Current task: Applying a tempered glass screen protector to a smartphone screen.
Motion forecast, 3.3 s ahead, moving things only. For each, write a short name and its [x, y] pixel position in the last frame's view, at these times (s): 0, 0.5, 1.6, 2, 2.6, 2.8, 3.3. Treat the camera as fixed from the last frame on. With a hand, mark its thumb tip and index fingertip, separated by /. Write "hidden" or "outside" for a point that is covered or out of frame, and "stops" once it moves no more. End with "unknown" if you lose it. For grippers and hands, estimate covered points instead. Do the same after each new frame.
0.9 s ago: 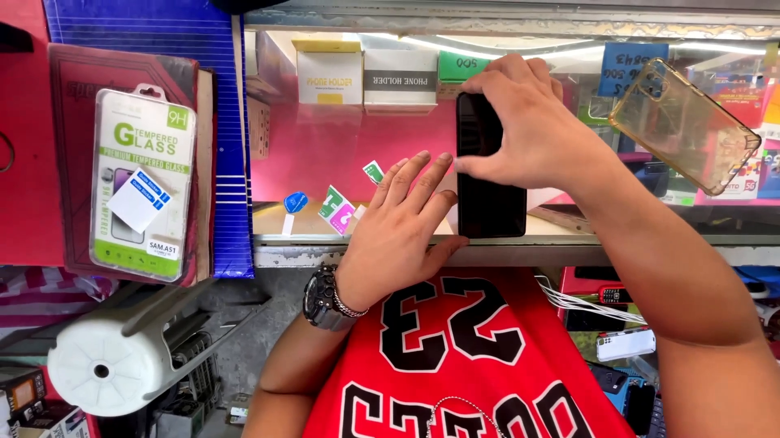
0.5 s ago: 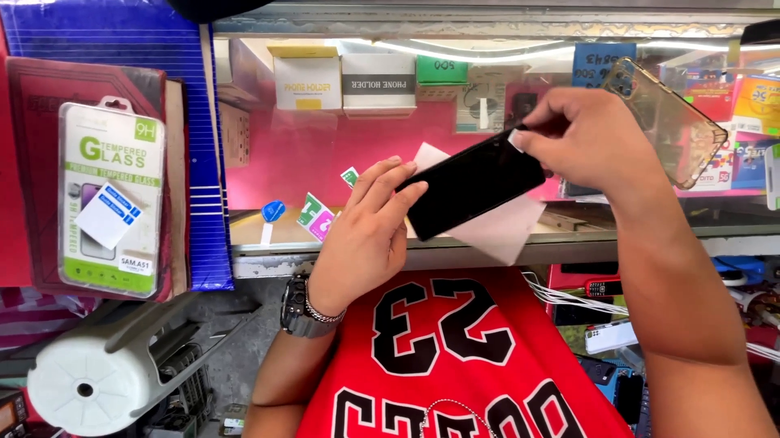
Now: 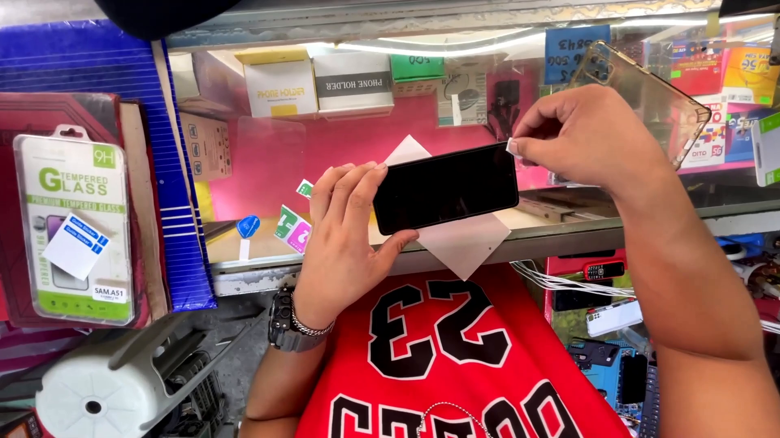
black smartphone: [445, 189] [444, 187] [446, 193] [443, 193] [429, 199] [428, 198] [437, 194]
small white cleaning wipe: [513, 146] [496, 147] [462, 157] [487, 155] [449, 186] [436, 196] [405, 221]
left hand: [417, 229]/[384, 170] [415, 226]/[385, 166] [411, 226]/[384, 172] [410, 228]/[386, 174] [405, 232]/[375, 172] stops
right hand: [518, 145]/[518, 151] [499, 143]/[502, 152] [471, 150]/[483, 156] [490, 153]/[505, 160] [392, 183]/[412, 189] [392, 194]/[411, 208] [409, 226]/[414, 220]

